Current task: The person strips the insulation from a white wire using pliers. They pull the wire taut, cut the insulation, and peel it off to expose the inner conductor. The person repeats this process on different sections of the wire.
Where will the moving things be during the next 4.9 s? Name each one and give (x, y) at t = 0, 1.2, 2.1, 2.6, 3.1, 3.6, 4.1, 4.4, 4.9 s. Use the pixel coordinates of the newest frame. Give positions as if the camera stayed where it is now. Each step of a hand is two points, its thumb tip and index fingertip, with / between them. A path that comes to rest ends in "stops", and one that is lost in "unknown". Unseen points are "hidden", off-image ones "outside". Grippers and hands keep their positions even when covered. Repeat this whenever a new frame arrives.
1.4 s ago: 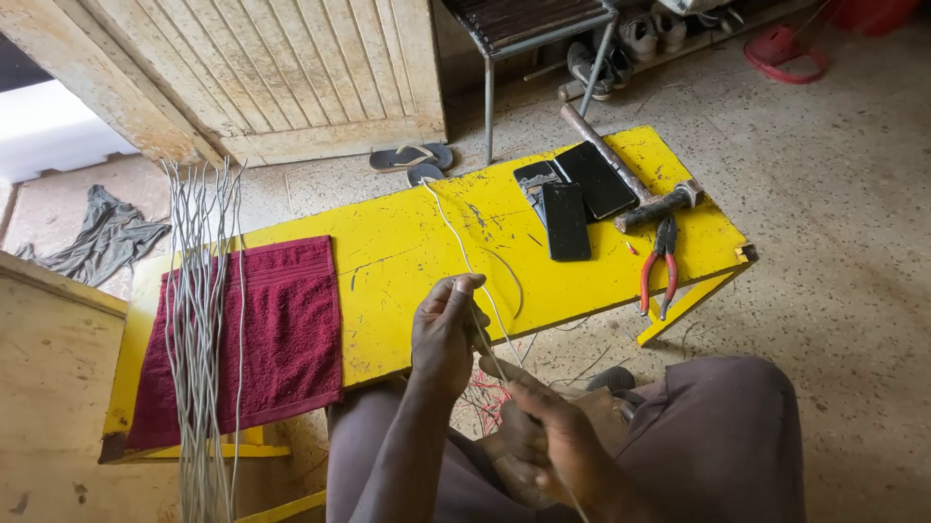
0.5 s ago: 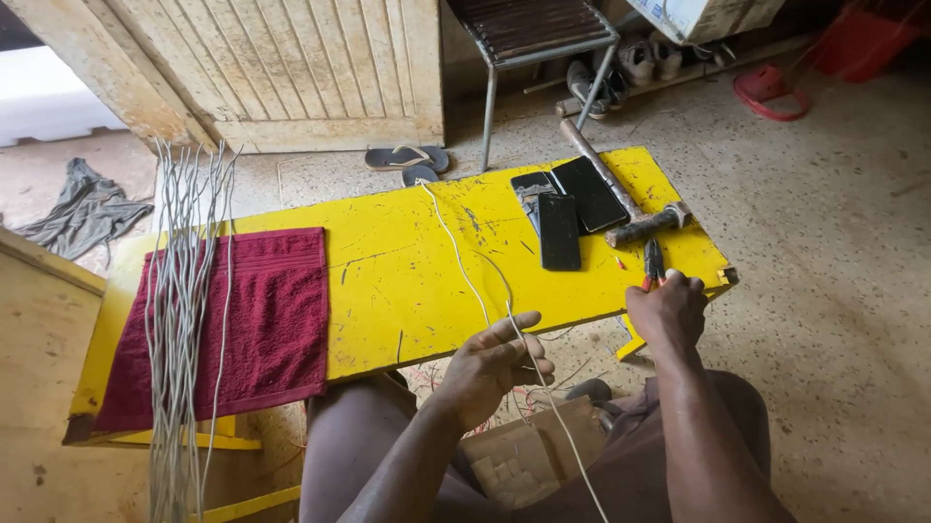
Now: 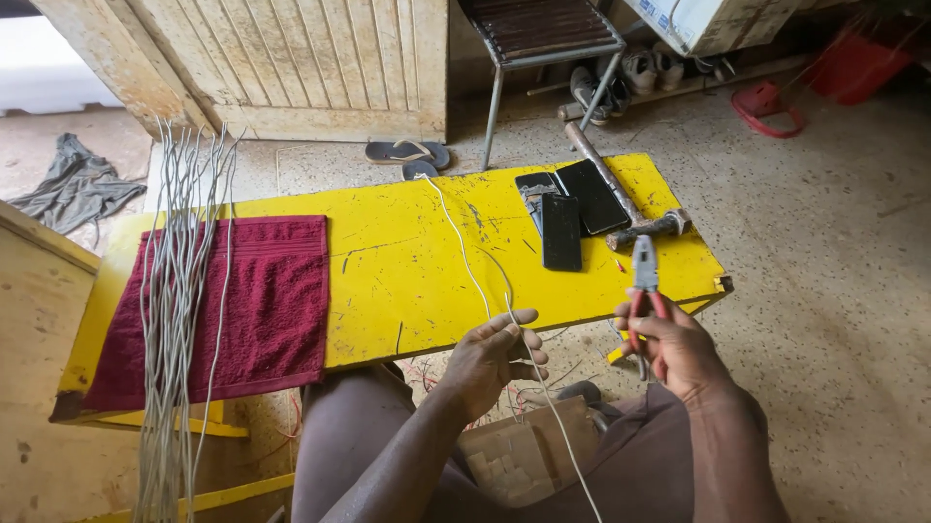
red-handled pliers: (646, 288) (546, 334) (564, 330) (546, 378) (505, 387) (544, 311) (553, 332) (548, 336) (543, 340)
bare grey wire: (554, 411) (552, 411) (559, 421) (481, 378) (462, 354) (532, 373) (362, 369) (209, 380) hidden
left hand: (515, 329)/(535, 313) (520, 325)/(540, 332) (532, 333)/(554, 348) (370, 264)/(389, 260) (399, 303)/(417, 289) (576, 450)/(591, 458) (302, 286)/(328, 271) (214, 294)/(232, 289) (219, 349)/(199, 338)
right hand: (634, 324)/(632, 296) (564, 349)/(552, 333) (560, 342)/(586, 355) (564, 390)/(551, 419) (511, 437)/(506, 425) (514, 339)/(523, 331) (541, 341)/(539, 347) (540, 349)/(536, 353) (538, 351)/(533, 358)

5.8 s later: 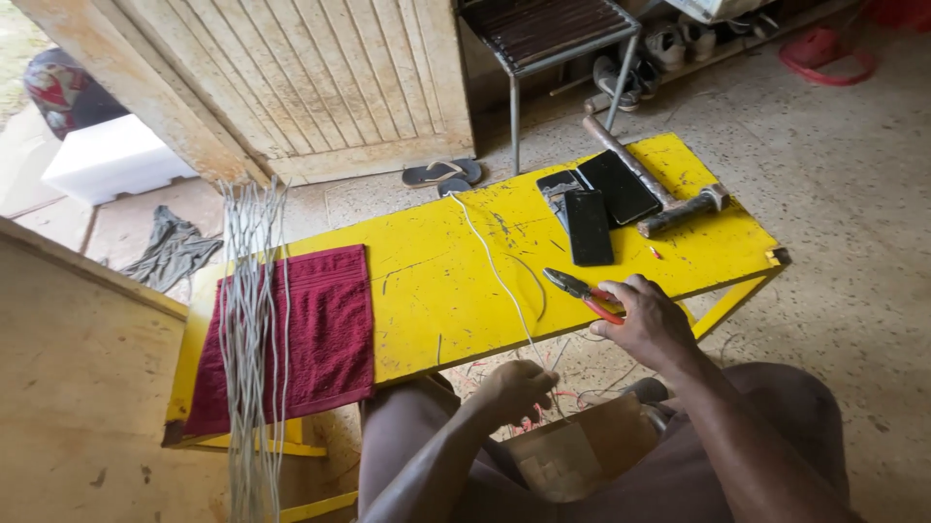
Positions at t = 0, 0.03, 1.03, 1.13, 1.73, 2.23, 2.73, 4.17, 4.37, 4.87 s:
red-handled pliers: (586, 295) (585, 294) (588, 288) (588, 288) (588, 288) (588, 288) (588, 288) (572, 306) (574, 317) (540, 320)
white insulated wire: (524, 323) (524, 323) (559, 271) (583, 255) (798, 241) (829, 254) (789, 258) (437, 294) (504, 290) (514, 302)
left hand: (554, 372)/(549, 386) (557, 373)/(554, 386) (590, 399)/(589, 422) (590, 396)/(601, 416) (608, 413)/(603, 426) (598, 414)/(594, 401) (563, 383)/(582, 359) (424, 297)/(432, 294) (494, 303)/(506, 302) (510, 308)/(519, 296)
right hand: (597, 328)/(603, 285) (595, 326)/(601, 283) (566, 277)/(544, 277) (586, 265)/(566, 258) (798, 251)/(761, 249) (814, 263)/(789, 242) (775, 265)/(747, 250) (578, 342)/(596, 320) (577, 344)/(595, 348) (542, 352)/(557, 352)

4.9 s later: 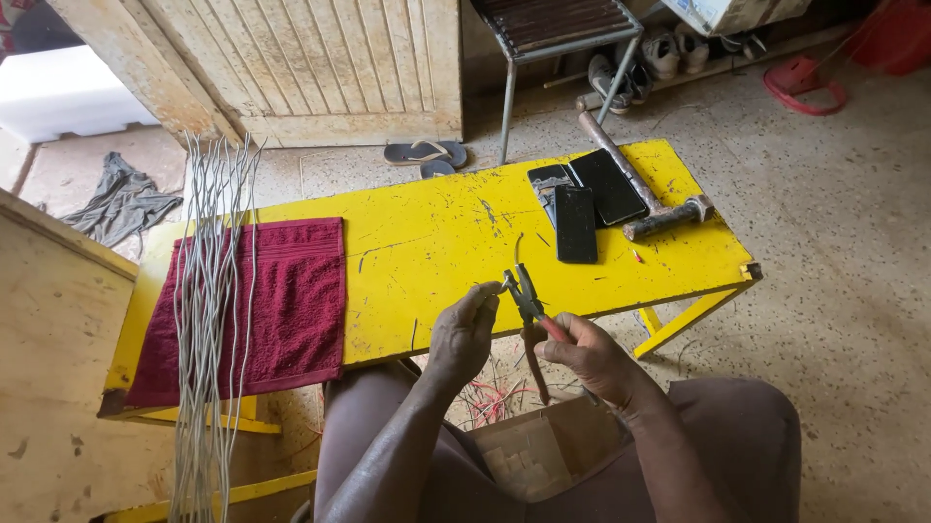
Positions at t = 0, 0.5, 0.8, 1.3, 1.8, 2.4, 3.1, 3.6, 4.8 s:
red-handled pliers: (532, 312) (540, 313) (544, 315) (534, 318) (537, 317) (546, 293) stops
white insulated wire: (499, 291) (511, 304) (516, 307) (512, 305) (511, 300) (498, 293) (460, 281) (460, 336) (520, 322)
left hand: (495, 296)/(505, 285) (507, 308)/(519, 300) (512, 310)/(523, 303) (511, 311)/(518, 305) (508, 307)/(516, 305) (494, 309)/(503, 297) (460, 293)/(472, 276) (323, 263)/(319, 242) (378, 274)/(373, 255)
right hand: (527, 344)/(542, 346) (547, 353)/(554, 346) (545, 346)/(556, 323) (532, 336)/(545, 359) (527, 334)/(547, 353) (548, 324)/(567, 295) (491, 362)/(496, 343) (502, 363)/(494, 362) (554, 329)/(574, 349)

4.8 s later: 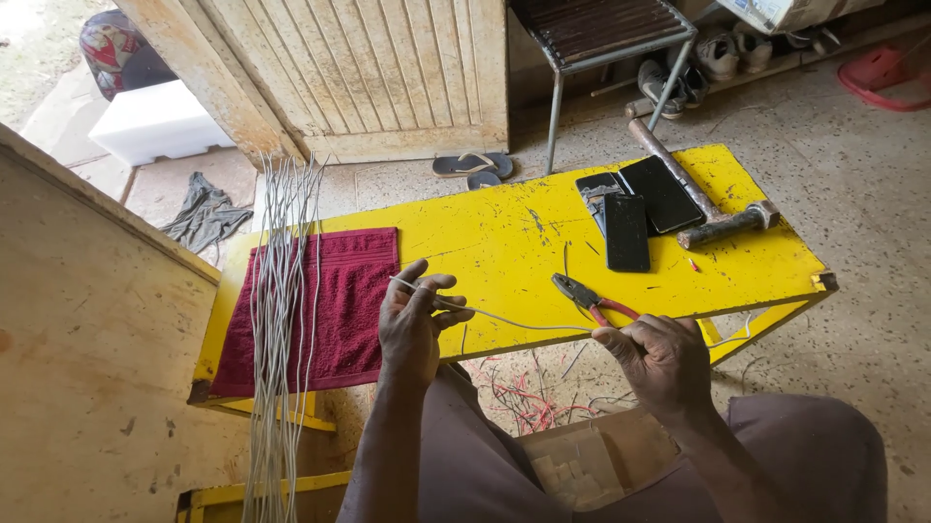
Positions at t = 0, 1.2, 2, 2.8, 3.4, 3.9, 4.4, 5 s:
white insulated wire: (567, 328) (574, 329) (636, 314) (614, 339) (603, 341) (601, 343) (611, 335) (618, 333)
left hand: (430, 279)/(425, 262) (438, 299)/(441, 286) (430, 298)/(434, 333) (527, 358)/(522, 367) (538, 363)/(520, 383) (536, 358)/(522, 385) (495, 358)/(520, 346) (498, 354)/(541, 334)
right hand: (603, 336)/(624, 357) (613, 336)/(637, 346) (660, 326)/(699, 350) (618, 355)/(637, 328) (607, 353)/(633, 345) (610, 352)/(644, 348) (623, 346)/(663, 356) (628, 335)/(669, 364)

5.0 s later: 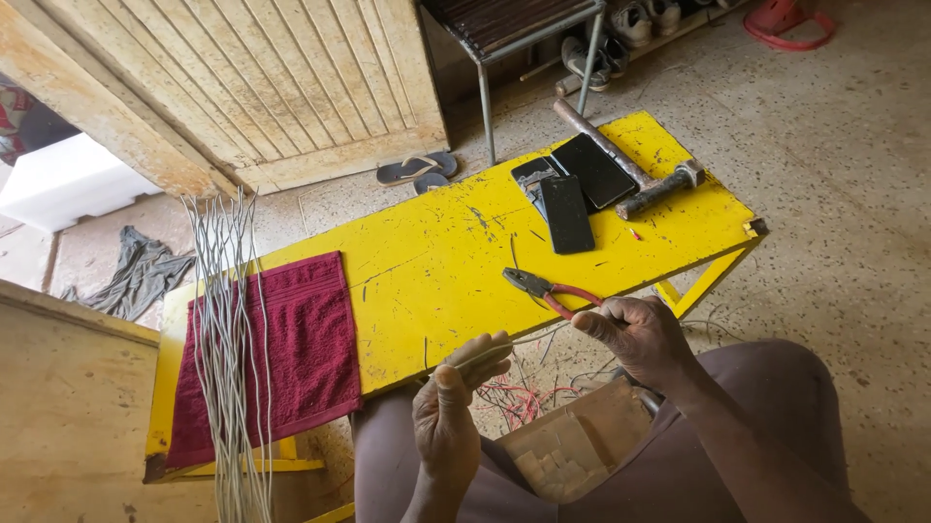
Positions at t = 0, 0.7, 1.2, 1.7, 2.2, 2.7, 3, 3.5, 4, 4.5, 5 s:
white insulated wire: (567, 324) (565, 323) (580, 306) (595, 303) (578, 314) (570, 320) (654, 243) (717, 209) (720, 191) (705, 186) (717, 182)
left hand: (447, 374)/(490, 342) (448, 362)/(490, 342) (439, 346)/(429, 330) (514, 341)/(492, 355) (500, 337)/(472, 363) (504, 357)/(513, 334) (509, 357)/(520, 339) (582, 380)/(599, 357) (607, 394)/(608, 357) (625, 412)/(633, 374) (635, 375)/(651, 400)
right hand: (580, 322)/(625, 342) (575, 323)/(621, 340) (591, 312)/(604, 322) (568, 319)/(589, 309) (551, 323)/(569, 318) (554, 333)/(551, 319) (647, 269)/(654, 271) (702, 222)/(664, 217) (701, 216)/(669, 248) (687, 221)/(673, 260) (693, 210)/(678, 248)

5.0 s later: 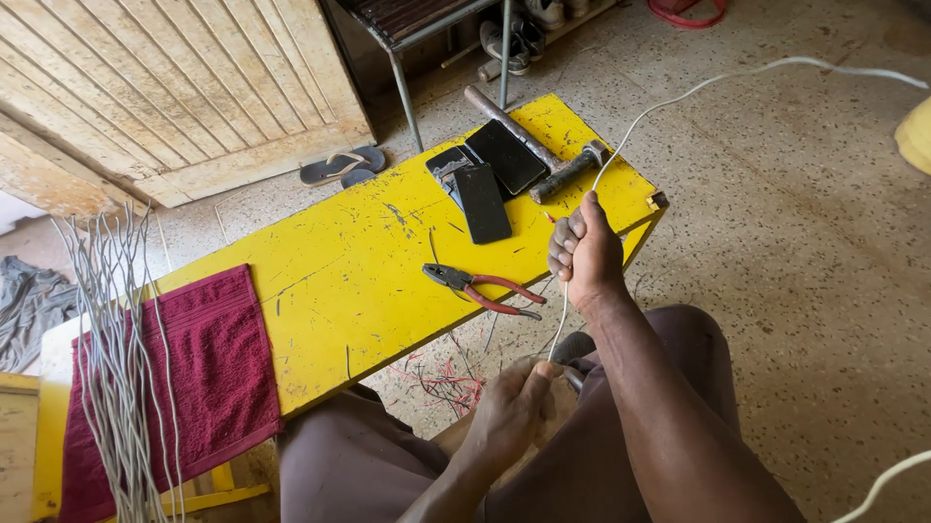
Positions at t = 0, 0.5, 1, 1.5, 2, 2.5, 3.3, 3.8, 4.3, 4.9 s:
white insulated wire: (607, 166) (628, 176) (678, 189) (680, 182) (662, 189) (668, 183) (671, 181) (700, 179) (712, 189) (671, 223)
left hand: (549, 363)/(567, 384) (559, 333)/(578, 346) (554, 348)/(568, 344) (578, 351)/(590, 320) (574, 373)/(583, 339) (576, 369)/(587, 339) (586, 326)/(582, 362) (558, 322)/(597, 355) (559, 329)/(568, 380) (570, 341)/(543, 355)
right hand: (591, 194)/(579, 233) (615, 197)/(588, 241) (672, 196)/(633, 195) (675, 200)/(662, 176) (663, 200)/(644, 183) (661, 198)/(640, 182) (670, 195)/(646, 183) (690, 190)/(670, 173) (700, 200)/(685, 180) (674, 197)/(654, 199)

